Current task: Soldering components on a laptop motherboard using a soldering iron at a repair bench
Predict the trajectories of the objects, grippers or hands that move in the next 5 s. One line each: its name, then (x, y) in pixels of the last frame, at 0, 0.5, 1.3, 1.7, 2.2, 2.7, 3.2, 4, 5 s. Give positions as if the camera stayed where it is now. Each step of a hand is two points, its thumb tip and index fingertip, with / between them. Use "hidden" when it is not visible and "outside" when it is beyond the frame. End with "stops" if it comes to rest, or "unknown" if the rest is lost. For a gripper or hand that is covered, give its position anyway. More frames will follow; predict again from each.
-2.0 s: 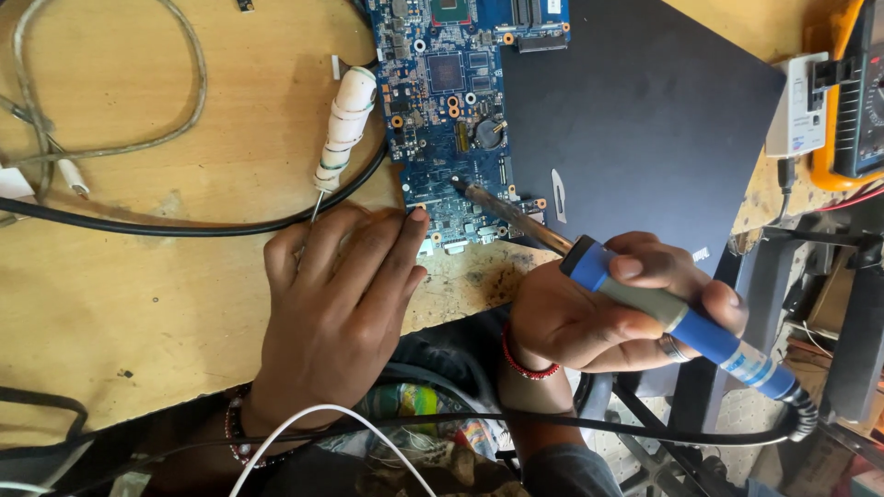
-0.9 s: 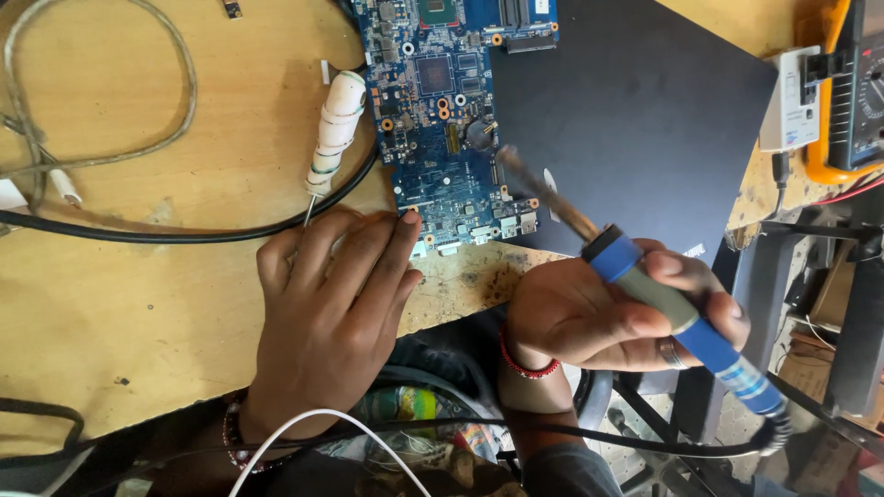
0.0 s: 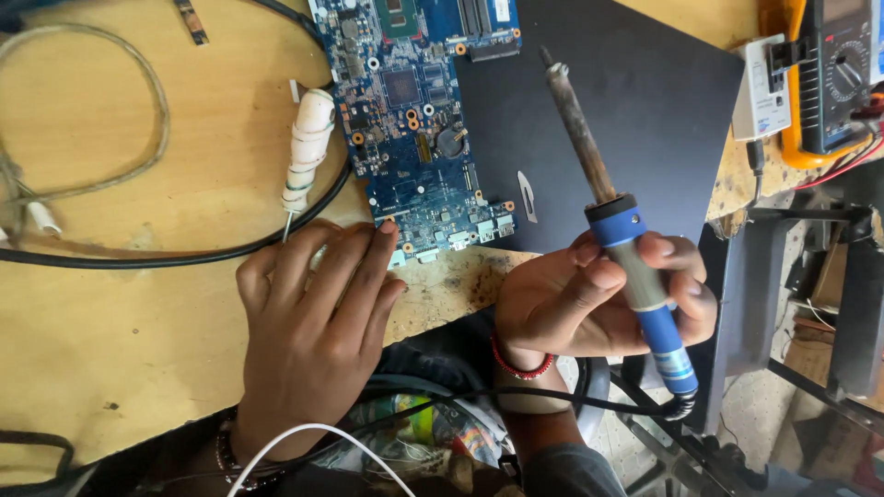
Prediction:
blue and grey soldering iron: (627, 253) (615, 233) (579, 222) (575, 219) (574, 219) (579, 225) (581, 227) (577, 224) (573, 217)
blue L-shaped laptop motherboard: (409, 120) (407, 116) (407, 114) (408, 114) (407, 115) (409, 133) (412, 144) stops
left hand: (399, 273)/(392, 231) (402, 288)/(393, 239) (407, 294)/(407, 229) (407, 295)/(406, 237) (408, 296)/(406, 238) (411, 302)/(405, 264) (410, 308)/(402, 281) (422, 311)/(382, 290) (423, 304)/(386, 296)
right hand: (617, 274)/(670, 291) (597, 260)/(635, 283) (566, 237)/(610, 245) (565, 240)/(603, 244) (565, 240)/(601, 243) (569, 249)/(614, 249) (568, 254)/(613, 251) (567, 248)/(606, 248) (561, 239)/(601, 240)

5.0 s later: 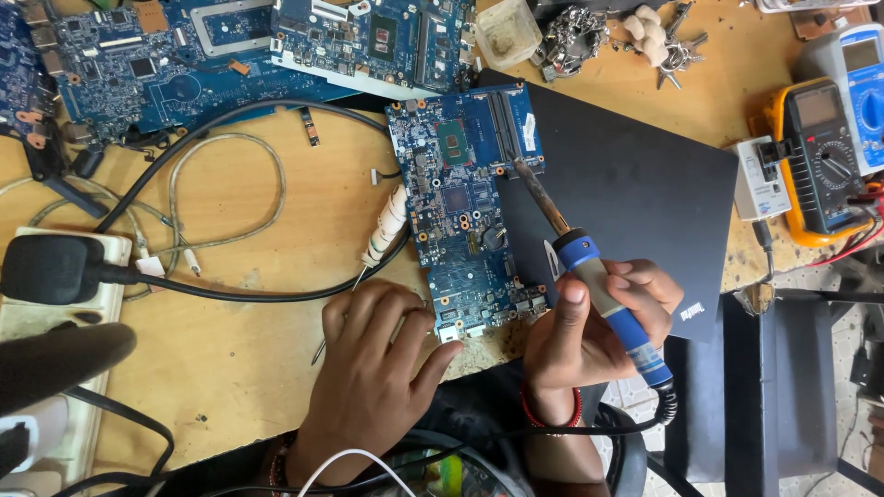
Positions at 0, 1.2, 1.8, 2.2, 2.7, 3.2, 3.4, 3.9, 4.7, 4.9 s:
blue and grey soldering iron: (587, 271) (596, 275) (634, 282) (647, 281) (640, 276) (640, 274) (639, 272) (635, 290) (555, 313) (551, 328)
blue L-shaped laptop motherboard: (461, 211) (462, 216) (448, 239) (435, 237) (373, 205) (394, 213) (370, 200) (361, 199) (370, 192) (378, 193)
left hand: (463, 341)/(432, 333) (448, 346)/(458, 316) (399, 376)/(391, 336) (374, 375)/(357, 337) (358, 357)/(311, 328) (361, 341)/(326, 320) (364, 341)/(292, 297) (343, 350)/(273, 328) (360, 324)/(322, 263) (369, 321)/(327, 264)
right hand: (578, 287)/(611, 290) (585, 289)/(615, 295) (616, 319)/(646, 313) (624, 317)/(656, 324) (619, 314)/(652, 318) (617, 314)/(652, 318) (613, 313)/(652, 315) (603, 330)/(649, 341) (560, 347)/(594, 334) (557, 361)/(591, 349)

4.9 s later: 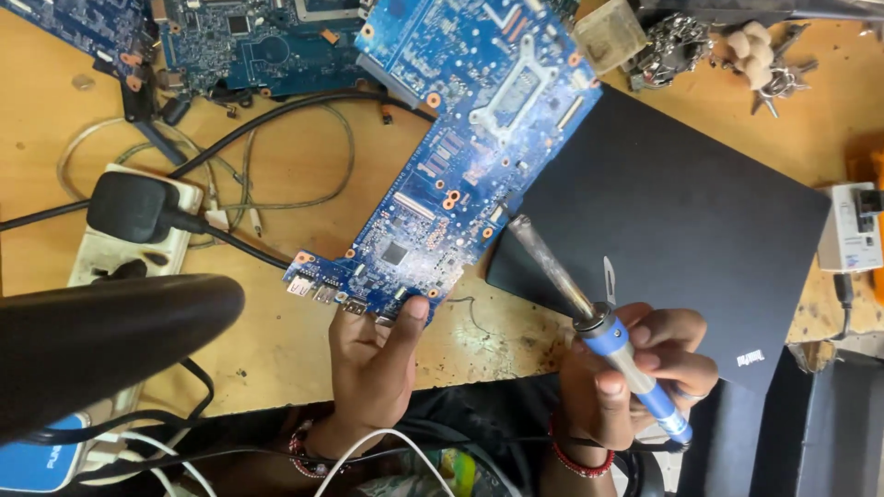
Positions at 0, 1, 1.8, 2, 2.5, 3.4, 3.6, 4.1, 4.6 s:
blue and grey soldering iron: (609, 342) (577, 360) (582, 350) (579, 352) (577, 353) (579, 346) (598, 318) (612, 321) (643, 322)
blue L-shaped laptop motherboard: (449, 177) (447, 181) (444, 181) (442, 178) (441, 178) (443, 177) (446, 178) (453, 189) (483, 197)
left hand: (421, 303)/(386, 240) (425, 309)/(402, 258) (424, 313)/(399, 259) (426, 316)/(396, 257) (421, 317)/(397, 261) (423, 316)/(403, 263) (428, 318)/(408, 266) (411, 324)/(412, 271) (451, 337)/(419, 259)
right hand: (613, 377)/(649, 372) (588, 388)/(615, 370) (594, 381)/(616, 356) (588, 381)/(612, 358) (588, 384)/(609, 358) (598, 377)/(615, 350) (638, 342)/(635, 319) (661, 347)/(647, 324) (672, 355)/(679, 340)

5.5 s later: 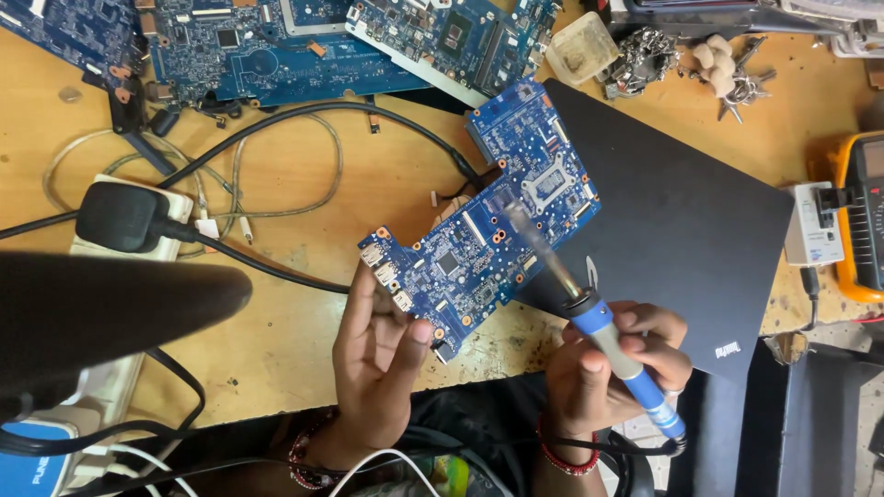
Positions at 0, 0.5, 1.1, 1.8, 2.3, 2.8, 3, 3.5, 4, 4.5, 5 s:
blue and grey soldering iron: (598, 327) (612, 353) (619, 352) stops
left hand: (423, 335)/(367, 261) (421, 322)/(380, 245) (422, 325)/(381, 252) (422, 320)/(386, 246) stops
right hand: (598, 361)/(632, 350) (639, 384)/(653, 366) (649, 384)/(657, 363) stops

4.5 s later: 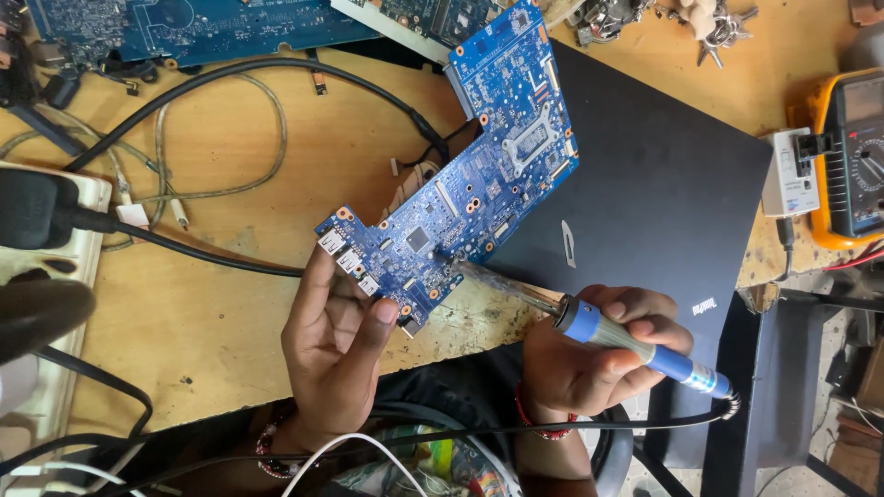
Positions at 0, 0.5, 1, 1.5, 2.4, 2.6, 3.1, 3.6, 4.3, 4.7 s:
blue and grey soldering iron: (597, 329) (594, 329) (595, 331) (596, 329) (638, 293) (634, 294) (632, 291) (629, 291) (618, 291) (617, 291)
blue L-shaped laptop motherboard: (475, 189) (476, 190) (474, 189) (476, 191) (520, 182) (513, 182) stops
thin piece of solder wire: hidden hidden hidden hidden hidden hidden (422, 285) (420, 289) (470, 257) (469, 250)
left hand: (387, 307)/(342, 226) (388, 308)/(338, 226) (386, 308)/(336, 226) (389, 311)/(340, 231) (450, 347)/(414, 247) (436, 352)/(381, 239) (414, 294)/(407, 284) (399, 290)/(403, 298) (467, 261)/(464, 260) (462, 252)/(461, 249)
right hand: (629, 359)/(637, 337) (627, 359)/(635, 337) (628, 362)/(636, 340) (627, 361)/(637, 337) (643, 345)/(673, 331) (643, 349)/(666, 329) (636, 338)/(667, 322) (637, 336)/(666, 321) (636, 330)/(657, 316) (636, 328)/(654, 317)

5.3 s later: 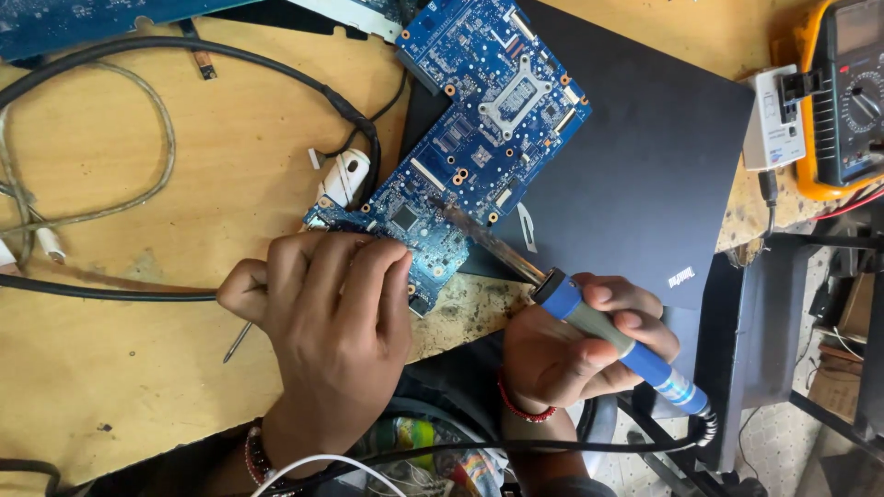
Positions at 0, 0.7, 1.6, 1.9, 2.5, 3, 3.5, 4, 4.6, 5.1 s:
blue and grey soldering iron: (577, 312) (577, 332) (572, 333) (571, 334) (568, 336) (568, 336) (567, 339) (568, 339) (568, 338) (602, 331)
thin piece of solder wire: (416, 248) (411, 243) (416, 238) (415, 238) (415, 238) (414, 237) (413, 237) (410, 243) (410, 282) (437, 317)
left hand: (403, 242)/(405, 262) (393, 232)/(387, 277) (398, 230)/(393, 270) (395, 228)/(393, 272) (394, 231)/(393, 268) (399, 230)/(394, 263) (401, 231)/(396, 260) (397, 241)/(395, 258) (394, 286)/(391, 289) (418, 324)/(424, 325)
right hand: (609, 351)/(625, 337) (620, 375)/(628, 341) (606, 376)/(625, 352) (606, 378)/(625, 354) (603, 379)/(621, 354) (602, 377)/(620, 352) (601, 385)/(618, 361) (602, 384)/(618, 361) (602, 389)/(620, 359) (624, 375)/(668, 349)

